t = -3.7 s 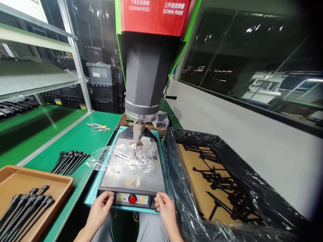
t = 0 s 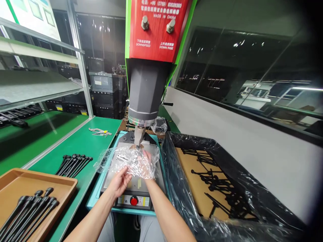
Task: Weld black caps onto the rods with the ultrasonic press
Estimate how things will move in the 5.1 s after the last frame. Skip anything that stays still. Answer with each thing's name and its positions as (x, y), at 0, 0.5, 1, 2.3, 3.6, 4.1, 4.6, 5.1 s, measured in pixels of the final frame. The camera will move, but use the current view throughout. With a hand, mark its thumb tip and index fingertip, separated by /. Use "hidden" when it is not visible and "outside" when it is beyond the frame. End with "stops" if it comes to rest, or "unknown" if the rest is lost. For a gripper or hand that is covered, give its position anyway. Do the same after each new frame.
black rod with round head: hidden hidden (137, 184) (15, 220) hidden hidden hidden hidden
black rod with round head: hidden hidden hidden hidden hidden hidden (148, 206) (122, 216)
small black cap: hidden hidden hidden hidden hidden hidden (36, 223) (111, 207)
left hand: (128, 167)/(128, 166) (127, 157)/(128, 157) (129, 157)/(128, 158) (10, 231)/(9, 232) unknown
right hand: (138, 157)/(141, 151) (137, 146)/(137, 146) (138, 177)/(139, 173) (127, 200)/(129, 193) unknown

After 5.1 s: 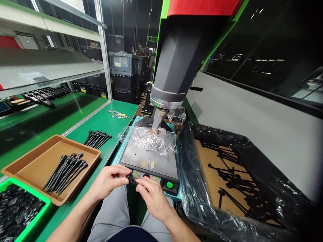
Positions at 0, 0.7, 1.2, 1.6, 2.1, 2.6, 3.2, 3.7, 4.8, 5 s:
black rod with round head: (139, 186) (140, 185) (139, 185) (145, 183) (155, 178) (161, 170) (156, 152) (156, 140) (153, 139) (153, 139)
small black cap: (130, 177) (134, 173) (136, 174) (141, 173) (153, 170) (159, 158) hidden hidden hidden hidden
left hand: (128, 181)/(130, 174) (131, 175)/(134, 171) (135, 174)/(138, 173) (139, 175)/(141, 170) (153, 174)/(155, 167) (146, 145)/(144, 144) (149, 142)/(147, 140) (145, 137)/(146, 141) (145, 145)/(144, 148) (145, 147)/(143, 150)
right hand: (139, 186)/(133, 186) (138, 183)/(136, 190) (139, 184)/(137, 187) (144, 181)/(143, 187) (154, 173)/(149, 167) (161, 157)/(158, 157) (157, 142)/(157, 139) (155, 136)/(157, 131) (164, 139)/(165, 136) (171, 148)/(170, 145)

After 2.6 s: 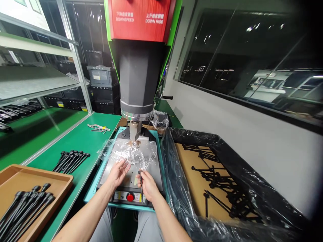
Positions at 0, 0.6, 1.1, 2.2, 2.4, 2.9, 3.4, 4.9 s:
clear plastic film: (130, 153) (127, 156) (131, 155) (130, 158) (130, 160) (130, 159) (130, 162) (130, 162)
black rod with round head: (141, 186) (135, 167) (135, 153) (132, 152) stops
left hand: (126, 160)/(123, 159) (126, 157)/(125, 155) (122, 152)/(124, 156) (124, 160)/(124, 163) (125, 163)/(123, 166) (122, 164)/(119, 165) (116, 167)/(114, 171) (107, 215)/(103, 223)
right hand: (141, 171)/(140, 171) (136, 156)/(136, 152) (135, 149)/(136, 143) (144, 151)/(145, 147) (152, 159)/(151, 156) (150, 164)/(152, 166) (152, 172)/(155, 171) (147, 196)/(145, 198)

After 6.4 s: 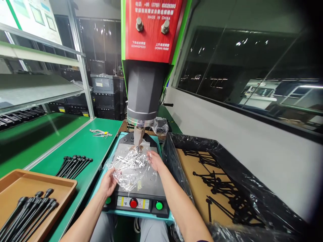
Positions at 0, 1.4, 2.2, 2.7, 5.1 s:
black rod with round head: (137, 156) (138, 169) (155, 203) (125, 195) hidden
left hand: (116, 169)/(116, 168) (119, 170)/(118, 170) (123, 193)/(123, 184) (125, 200)/(127, 202) unknown
right hand: (147, 150)/(148, 152) (140, 177)/(139, 173) (153, 197)/(154, 196) (133, 190)/(131, 185) unknown

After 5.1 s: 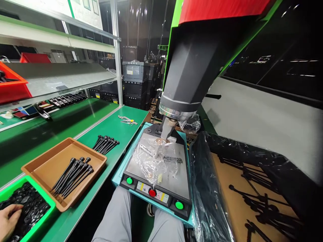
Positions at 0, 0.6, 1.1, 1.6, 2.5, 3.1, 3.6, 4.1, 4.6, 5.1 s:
black rod with round head: hidden hidden hidden hidden (155, 210) (175, 215) (187, 153) (165, 152) (163, 148) (160, 148)
small black cap: hidden hidden hidden (125, 181) (147, 198) (170, 191) (189, 143) hidden hidden hidden

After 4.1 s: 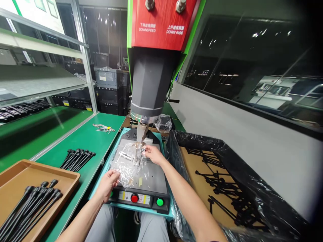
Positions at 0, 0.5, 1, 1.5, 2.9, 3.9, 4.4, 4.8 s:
left hand: (122, 172)/(119, 174) (122, 172)/(120, 174) (122, 173)/(120, 174) (120, 176)/(117, 177) (114, 194)/(112, 200) (113, 213)/(111, 221) unknown
right hand: (142, 153)/(141, 150) (139, 146)/(140, 145) (140, 146)/(141, 146) (150, 146)/(146, 151) (156, 207)/(154, 211) (152, 156)/(152, 157) (143, 150)/(142, 143) (140, 147)/(138, 143)

